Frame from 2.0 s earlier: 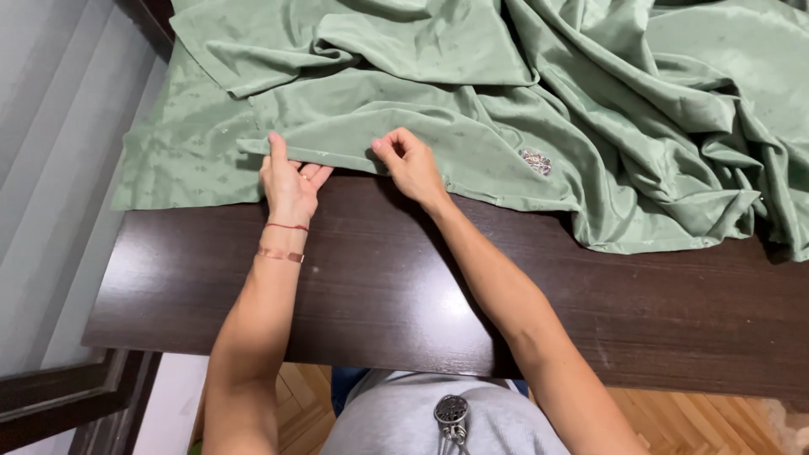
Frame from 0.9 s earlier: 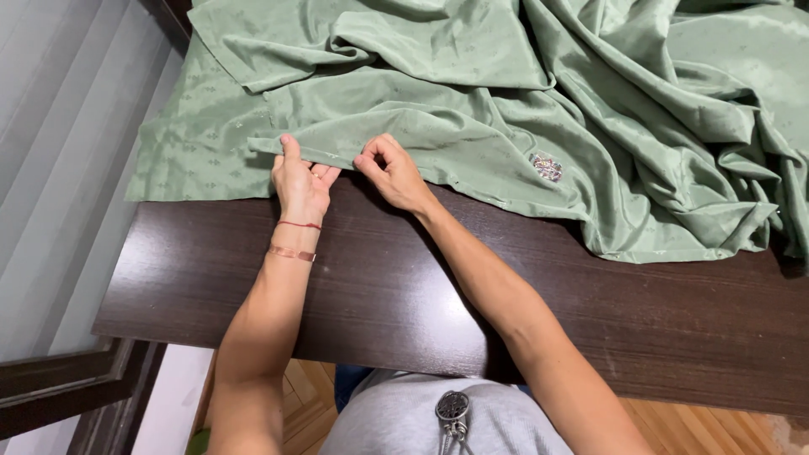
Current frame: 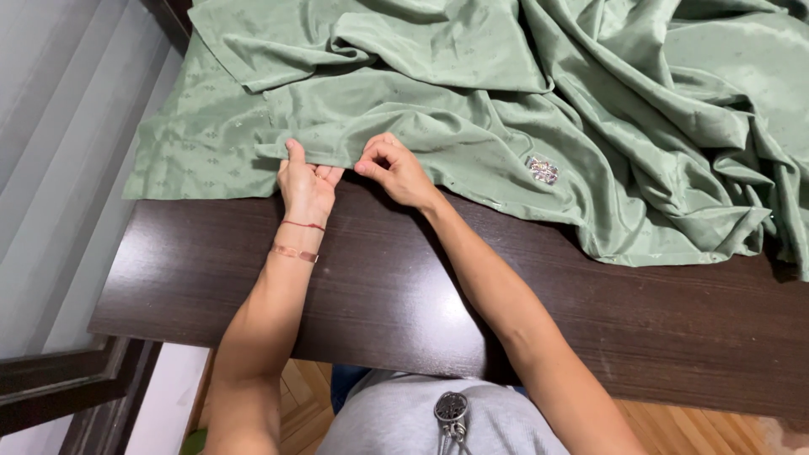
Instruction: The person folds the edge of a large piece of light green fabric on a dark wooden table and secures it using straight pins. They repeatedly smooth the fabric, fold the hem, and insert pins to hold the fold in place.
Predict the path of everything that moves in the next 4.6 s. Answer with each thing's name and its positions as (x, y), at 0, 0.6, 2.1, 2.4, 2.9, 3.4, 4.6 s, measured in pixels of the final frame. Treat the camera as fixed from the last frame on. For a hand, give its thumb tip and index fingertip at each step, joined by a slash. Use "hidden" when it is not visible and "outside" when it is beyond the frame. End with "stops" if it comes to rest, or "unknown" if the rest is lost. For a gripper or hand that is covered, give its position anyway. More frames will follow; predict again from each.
large light green fabric: (474, 112) (474, 113) (486, 116) stops
small clear box of pins: (542, 169) (542, 169) (543, 167) (538, 193) (539, 180) (465, 232) (535, 165)
left hand: (289, 136)/(301, 141) (299, 140)/(311, 146) (354, 191)/(357, 169) (456, 258)/(451, 213) (528, 245)/(524, 246) (336, 185)/(326, 130) (421, 243)/(411, 200)
right hand: (356, 167)/(362, 165) (354, 174)/(363, 168) (534, 180)/(544, 157) (528, 208)/(537, 181) (528, 194)/(540, 169) (456, 248)/(464, 222) (526, 180)/(534, 154)

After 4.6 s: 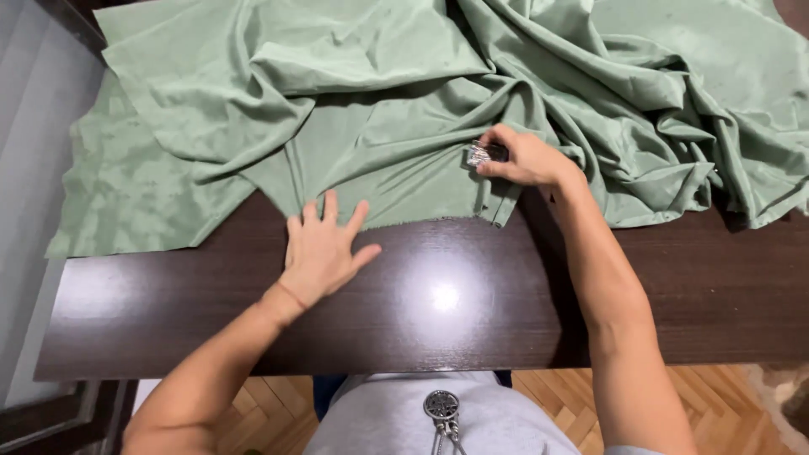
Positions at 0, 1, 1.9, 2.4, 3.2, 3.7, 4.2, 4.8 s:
large light green fabric: (430, 114) (419, 127) (422, 113) stops
small clear box of pins: (482, 155) (437, 182) (416, 146) stops
left hand: (378, 248)/(363, 205) (402, 269)/(379, 207) (400, 203)/(377, 134) (371, 249)/(373, 218) (359, 240)/(352, 231) (498, 294)/(508, 238) (500, 292)/(508, 240) (353, 257)/(348, 239)
right hand: (477, 171)/(483, 144) (440, 198)/(438, 170) (448, 167)/(449, 132) (498, 251)/(500, 233) (511, 246)/(505, 222) (510, 217)/(511, 209) (511, 210)/(513, 204) (512, 246)/(507, 235)

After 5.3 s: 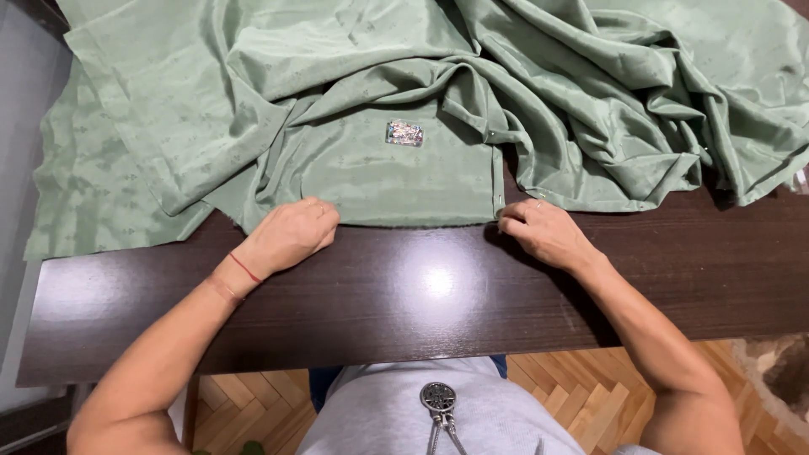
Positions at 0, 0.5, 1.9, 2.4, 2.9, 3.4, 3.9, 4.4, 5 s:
left hand: (336, 226)/(327, 225) (328, 215)/(331, 213) (353, 223)/(336, 223) (359, 215)/(349, 217) (346, 206)/(335, 204) (365, 233)/(351, 213) (491, 263)/(487, 229) (491, 262)/(488, 230) (488, 257)/(487, 228)
right hand: (507, 227)/(502, 225) (503, 218)/(502, 209) (497, 220)/(495, 216) (494, 218)/(492, 210) (498, 221)/(500, 211) (496, 204)/(489, 199) (488, 216)/(488, 209) (495, 213)/(495, 206) (516, 215)/(527, 208)

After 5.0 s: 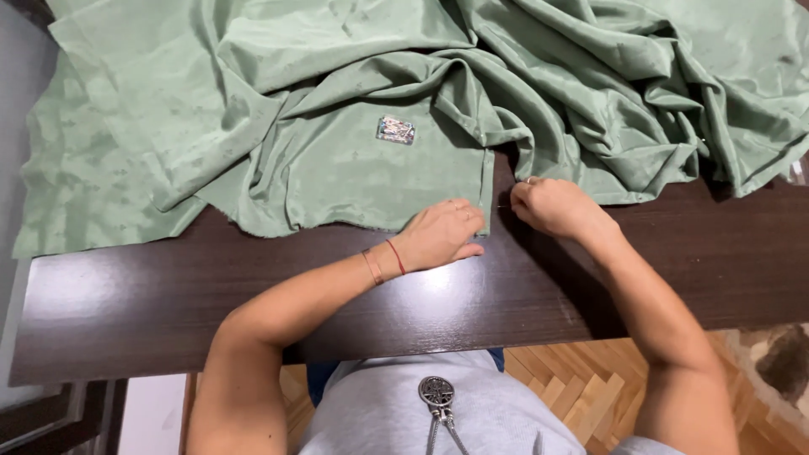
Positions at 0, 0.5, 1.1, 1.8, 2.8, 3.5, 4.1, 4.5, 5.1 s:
left hand: (483, 251)/(482, 222) (475, 251)/(477, 222) (479, 225)/(475, 223) (476, 221)/(461, 220) (476, 234)/(463, 224) (482, 209)/(469, 210) (490, 218)/(485, 213) (483, 228)/(483, 221) (479, 229)/(481, 226)
right hand: (511, 209)/(523, 202) (485, 239)/(484, 235) (487, 232)/(489, 216) (486, 225)/(487, 214) (487, 234)/(487, 221) (488, 210)/(492, 214) (491, 212)/(503, 211) (523, 191)/(528, 196) (521, 196)/(520, 190)

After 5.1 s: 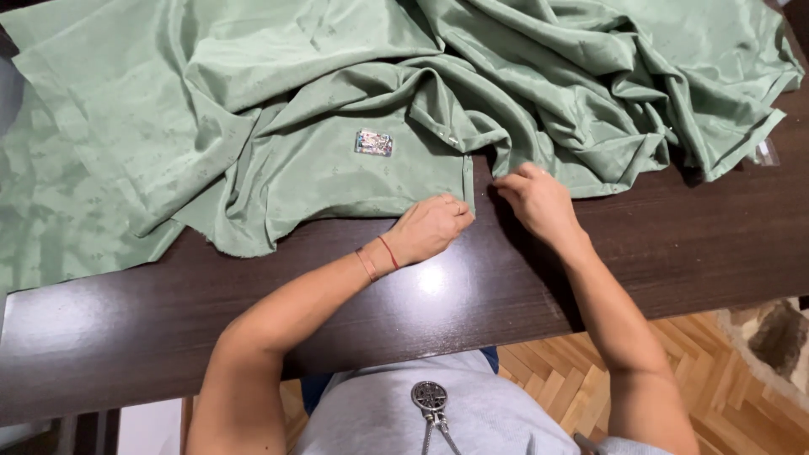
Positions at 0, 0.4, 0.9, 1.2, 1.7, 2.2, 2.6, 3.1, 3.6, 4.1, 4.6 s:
left hand: (462, 227)/(464, 225) (461, 224)/(461, 225) (463, 220)/(460, 226) (467, 213)/(468, 216) (471, 204)/(471, 203) (466, 212)/(467, 200) (465, 204)/(462, 207) (464, 208)/(472, 207) (409, 233)/(414, 193) (318, 234)/(319, 228) (316, 242)/(306, 246)
right hand: (500, 192)/(498, 186) (499, 194)/(506, 189) (486, 216)/(488, 210) (487, 214)/(486, 209) (473, 202)/(472, 198) (473, 206)/(480, 204) (476, 216)/(481, 209) (471, 216)/(478, 210) (475, 246)/(475, 215) (434, 231)/(431, 217) (450, 246)/(447, 239)

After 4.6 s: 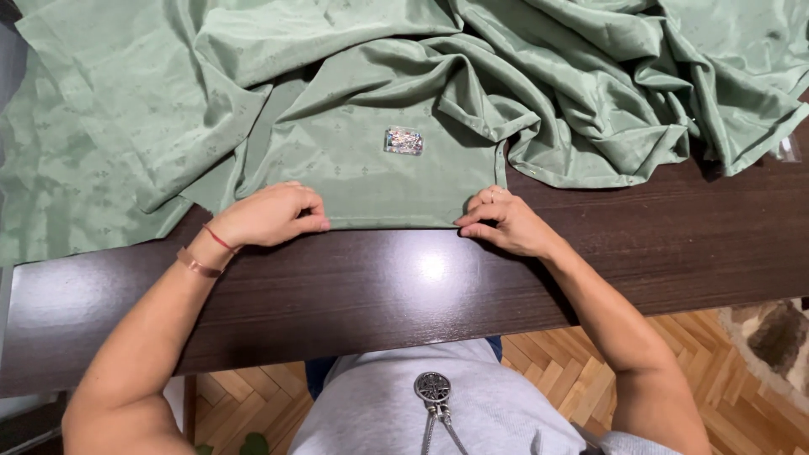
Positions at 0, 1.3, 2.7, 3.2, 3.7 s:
left hand: (325, 224)/(314, 228) (388, 224)/(383, 219) (383, 212)/(362, 219) (379, 206)/(359, 215) (385, 211)/(354, 215)
right hand: (461, 232)/(457, 225) (454, 230)/(453, 217) (480, 221)/(474, 207) (480, 234)/(479, 215) (483, 235)/(493, 224)

